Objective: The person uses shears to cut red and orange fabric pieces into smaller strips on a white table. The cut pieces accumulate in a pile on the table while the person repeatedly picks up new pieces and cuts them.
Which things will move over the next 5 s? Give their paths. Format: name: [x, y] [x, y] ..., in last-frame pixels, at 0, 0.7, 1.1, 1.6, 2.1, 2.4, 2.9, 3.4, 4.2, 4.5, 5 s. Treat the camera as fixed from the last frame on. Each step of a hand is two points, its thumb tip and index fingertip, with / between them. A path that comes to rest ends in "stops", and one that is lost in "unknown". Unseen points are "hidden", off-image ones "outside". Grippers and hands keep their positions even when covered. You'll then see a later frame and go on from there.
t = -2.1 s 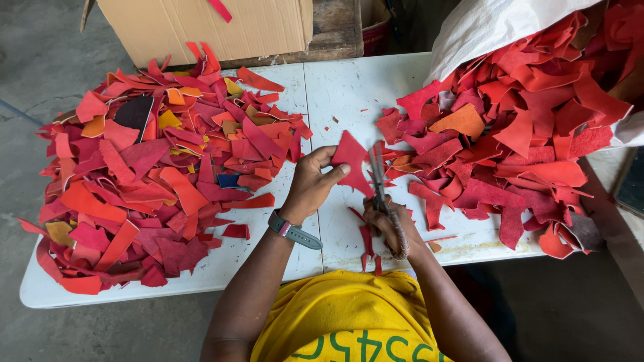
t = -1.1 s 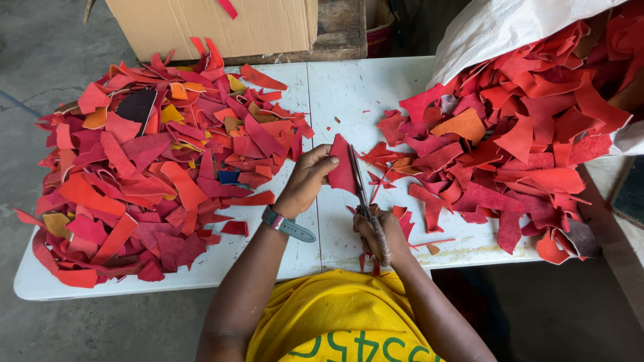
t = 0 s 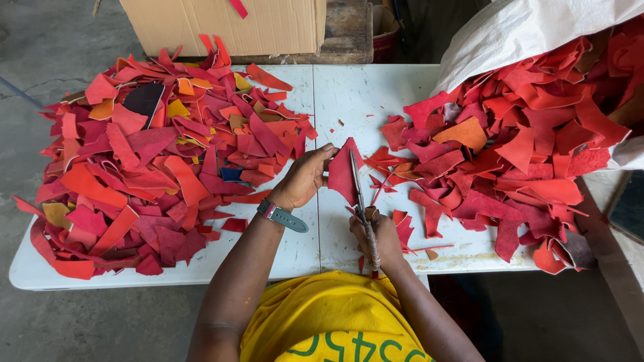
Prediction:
large metal shears: [362, 208] [368, 209] [362, 206] [364, 217] [372, 207] [371, 202] [365, 208] [371, 207] [414, 194] [491, 197] [473, 196]
angular crimson fabric piece: [344, 171] [339, 159] [339, 157] [325, 135] [342, 166] [357, 164] [348, 140] [360, 153] [308, 141] hidden hidden
left hand: [326, 147]/[339, 152] [337, 163]/[334, 143] [341, 163]/[335, 141] [322, 138]/[306, 113] [340, 171]/[328, 163] [353, 179]/[347, 157] [353, 158]/[350, 132] [364, 171]/[363, 140] [316, 156]/[301, 128] [316, 236]/[305, 197] [377, 258]/[372, 213]
right hand: [352, 219]/[356, 228] [356, 216]/[356, 227] [350, 215]/[352, 225] [356, 231]/[353, 234] [360, 218]/[365, 235] [360, 214]/[353, 220] [354, 223]/[350, 218] [357, 214]/[357, 221] [396, 207]/[391, 224] [472, 198]/[462, 209] [457, 198]/[449, 209]

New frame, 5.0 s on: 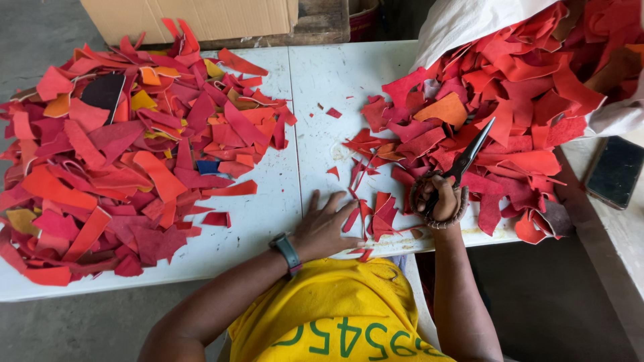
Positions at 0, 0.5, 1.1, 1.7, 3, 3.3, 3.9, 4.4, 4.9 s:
large metal shears: [455, 175] [462, 174] [457, 173] [461, 170] [447, 174] [445, 174] [419, 162] [407, 166] [378, 171]
long crimson fabric piece: hidden hidden hidden hidden [340, 137] [334, 137] [368, 181] [336, 138] [327, 122]
left hand: [362, 244]/[355, 199] [369, 186]/[364, 185] [377, 202]/[386, 194] [341, 175]/[338, 169] [337, 127]/[336, 102] [330, 137]/[330, 95] [344, 193]/[335, 166] [340, 162]/[346, 132] [333, 145]/[332, 114]
right hand: [440, 178]/[432, 189] [446, 176]/[437, 188] [441, 176]/[432, 187] [442, 175]/[434, 184] [429, 179]/[423, 192] [424, 178]/[417, 190] [376, 178]/[381, 175] [372, 177]/[369, 173] [360, 188]/[351, 193]

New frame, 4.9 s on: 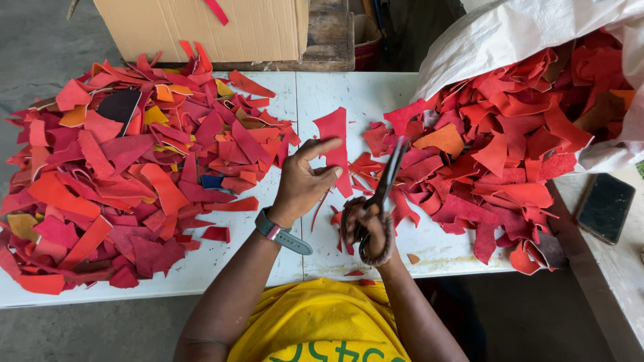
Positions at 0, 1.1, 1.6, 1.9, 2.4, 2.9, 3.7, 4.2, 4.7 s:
large metal shears: [380, 197] [357, 216] [353, 216] [358, 213] [364, 216] [372, 215] [386, 217] [476, 202] [445, 201]
long crimson fabric piece: [335, 149] [341, 139] [337, 143] [345, 158] [355, 176] [361, 187] [301, 148] hidden hidden
notched orange fabric piece: [364, 166] [364, 166] [364, 166] [364, 166] [364, 166] [364, 166] [364, 166] [364, 166] [385, 161]
left hand: [340, 170]/[340, 142] [345, 166]/[348, 127] [343, 166]/[344, 128] [349, 184]/[351, 146] [357, 201]/[361, 161] [362, 201]/[366, 163] [312, 160]/[300, 128] [342, 272]/[338, 226] [368, 170]/[372, 169]
right hand: [362, 212]/[353, 217] [343, 225]/[342, 233] [340, 229]/[340, 236] [345, 222]/[344, 233] [349, 223]/[347, 233] [354, 220]/[349, 227] [372, 221]/[368, 236] [459, 207]/[448, 218] [430, 206]/[423, 217]

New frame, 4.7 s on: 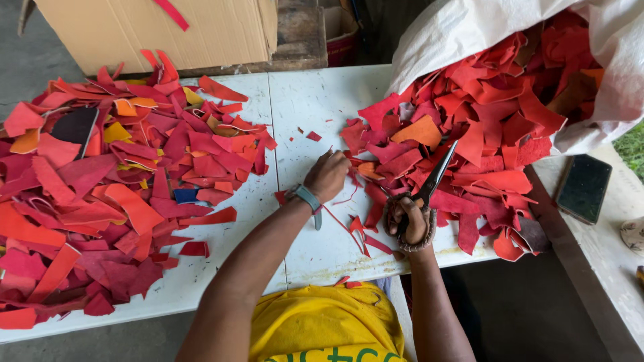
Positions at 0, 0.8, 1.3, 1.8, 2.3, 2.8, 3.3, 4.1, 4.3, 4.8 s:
large metal shears: [424, 195] [418, 197] [357, 215] [346, 212] [336, 217] [338, 217] [346, 217] [365, 212] [429, 195] [441, 197]
notched orange fabric piece: [352, 163] [317, 195] [302, 162] [313, 167] [315, 163] [325, 182] [328, 196] [236, 158] [213, 170] [213, 170]
left hand: [344, 168]/[349, 167] [314, 201]/[302, 165] [297, 173]/[306, 139] [311, 177]/[315, 150] [317, 180]/[316, 147] [324, 199]/[324, 168] [329, 203]/[332, 174] [248, 167]/[209, 134] [265, 245]/[252, 186] [321, 239]/[318, 183]
right hand: [409, 201]/[403, 213] [399, 202]/[393, 215] [349, 233]/[349, 234] [334, 230]/[331, 232] [323, 230]/[321, 226] [323, 230]/[323, 234] [329, 228]/[326, 234] [346, 223]/[346, 234] [412, 207]/[405, 223] [427, 202]/[420, 214]

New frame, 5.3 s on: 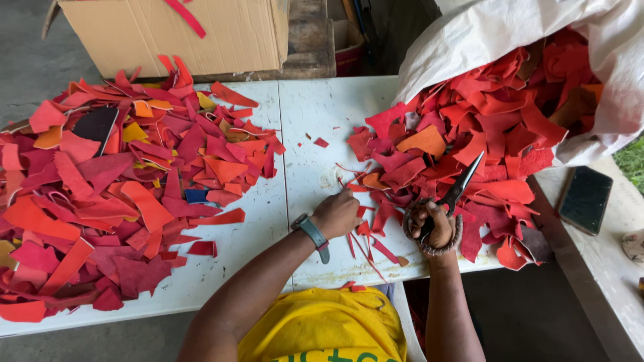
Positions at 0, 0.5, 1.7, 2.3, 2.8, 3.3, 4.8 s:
large metal shears: [450, 199] [450, 199] [450, 198] [448, 198] [449, 199] [447, 196] [354, 205]
small orange fabric offcut: [360, 211] [355, 211] [331, 199] [324, 201] [371, 266] [371, 266] hidden
left hand: [362, 223]/[351, 213] [343, 214]/[345, 211] [321, 188]/[323, 189] [315, 183]/[318, 186] [363, 185]/[360, 164] [343, 144]/[342, 139] [337, 157]/[339, 134]
right hand: [433, 203]/[425, 214] [432, 203]/[425, 214] [431, 202]/[424, 213] [430, 202]/[424, 213] [430, 204]/[422, 215] [423, 201]/[418, 215] [348, 229]/[344, 228]

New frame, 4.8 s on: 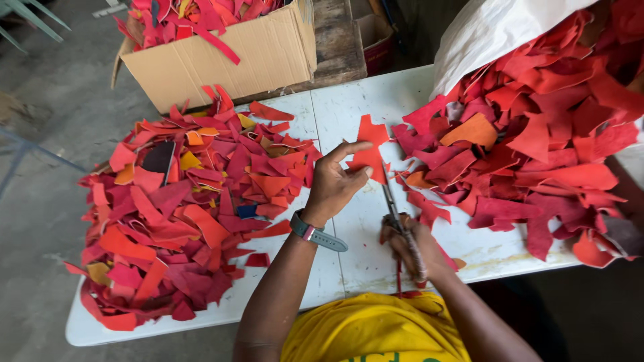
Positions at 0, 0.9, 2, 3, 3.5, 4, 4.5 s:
large metal shears: [394, 214] [387, 220] [394, 225] [528, 194] [496, 200] [492, 203] [408, 218]
orange-red fabric piece: [369, 149] [352, 160] [375, 198] [242, 153] stops
forked red fabric piece: [429, 209] [429, 209] [429, 209] [429, 209] [436, 204] [431, 209] [347, 185]
left hand: [370, 170]/[370, 145] [356, 182]/[352, 153] [376, 204]/[374, 174] [348, 261]/[340, 224] [446, 219]/[435, 204] [432, 223]/[424, 204] [340, 188]/[328, 166]
right hand: [390, 241]/[386, 239] [374, 230]/[375, 237] [376, 232]/[375, 240] [509, 205]/[495, 216] [479, 203]/[470, 218] [470, 207]/[463, 216] [393, 230]/[391, 243]

